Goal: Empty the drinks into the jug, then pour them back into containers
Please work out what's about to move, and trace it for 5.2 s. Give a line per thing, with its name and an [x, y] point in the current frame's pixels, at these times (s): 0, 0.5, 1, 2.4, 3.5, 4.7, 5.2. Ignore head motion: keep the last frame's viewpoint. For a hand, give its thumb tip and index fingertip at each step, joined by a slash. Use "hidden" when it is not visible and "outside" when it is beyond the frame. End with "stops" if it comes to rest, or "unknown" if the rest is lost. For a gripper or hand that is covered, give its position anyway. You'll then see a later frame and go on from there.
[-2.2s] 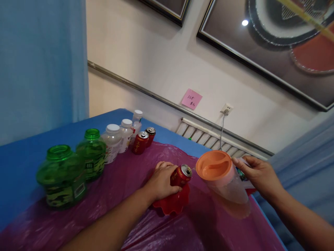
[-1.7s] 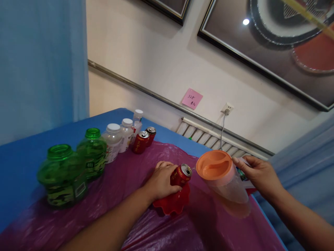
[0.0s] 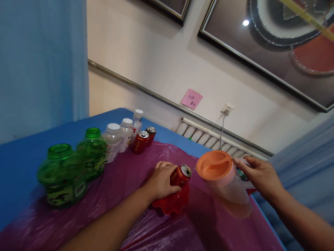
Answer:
clear jug with orange lid: [224, 181] [223, 181] [223, 182] [223, 182] [221, 185] [222, 176] [233, 180]
red drink can: [181, 176] [180, 176] [180, 177] [180, 177] [180, 177] [178, 170] [176, 167]
left hand: [180, 191]/[180, 174] [179, 191]/[180, 174] [180, 191]/[180, 175] [179, 191]/[180, 174] [179, 191]/[181, 174] [177, 180]/[177, 163] [179, 174]/[173, 158]
right hand: [233, 159]/[242, 172] [232, 159]/[240, 171] [232, 160]/[240, 172] [232, 160]/[241, 172] [230, 162]/[243, 175] [246, 165]/[245, 179] [259, 178]/[251, 188]

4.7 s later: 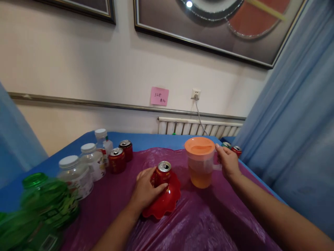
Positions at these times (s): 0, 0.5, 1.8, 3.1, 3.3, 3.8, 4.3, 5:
clear jug with orange lid: [200, 163] [212, 161] stops
red drink can: [163, 174] [159, 172] [157, 170] [176, 179] [200, 183] hidden hidden [249, 166]
red scalloped plastic dish: [163, 195] [163, 195] [170, 174] [174, 174] stops
left hand: [164, 184]/[160, 168] [163, 178]/[154, 165] [164, 175]/[153, 162] [172, 190]/[170, 167] [172, 187]/[169, 165] [164, 174]/[162, 165] [165, 175]/[162, 167] [161, 177]/[163, 170]
right hand: [216, 145]/[221, 156] [232, 150]/[230, 160] [180, 174]/[179, 176] [174, 193]/[179, 169] [196, 197]/[200, 174] unknown

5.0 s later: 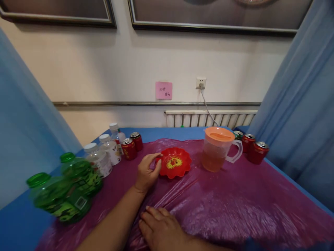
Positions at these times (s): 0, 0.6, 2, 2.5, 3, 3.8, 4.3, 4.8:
red drink can: [129, 149] [129, 149] [128, 149] [130, 146] [129, 146] [174, 160] [182, 159] [173, 157]
left hand: [160, 161]/[161, 156] [147, 149]/[147, 144] [131, 153]/[124, 146] [134, 149]/[125, 143] [135, 147]/[121, 141] [180, 162]/[171, 146] [178, 168]/[178, 150] [173, 164]/[168, 148]
right hand: outside/[138, 222] outside/[138, 224] outside/[135, 244] [158, 245]/[152, 245] [158, 238]/[155, 239] [175, 179]/[183, 155] [180, 175]/[181, 155] [206, 166]/[207, 156]

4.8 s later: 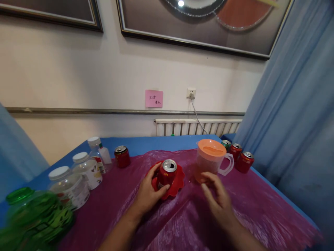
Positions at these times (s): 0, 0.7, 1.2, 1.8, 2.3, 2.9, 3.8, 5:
clear jug with orange lid: [209, 161] [209, 162] [204, 166] [198, 172] [199, 166] [199, 165] stops
left hand: [168, 185]/[162, 165] [164, 181]/[159, 166] [163, 183]/[158, 166] [165, 187]/[162, 171] stops
right hand: [204, 185]/[204, 174] [226, 151]/[228, 161] unknown

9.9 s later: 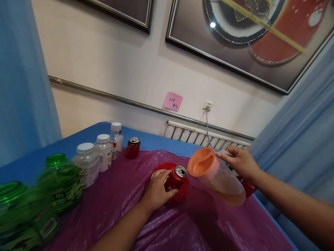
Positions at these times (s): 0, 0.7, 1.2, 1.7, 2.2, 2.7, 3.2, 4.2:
right hand: [216, 153]/[229, 162] [216, 154]/[230, 163] [216, 154]/[228, 163] [215, 155]/[228, 163] [214, 155]/[227, 163] [214, 155]/[227, 164] [222, 153]/[228, 163] [237, 173]/[237, 174]

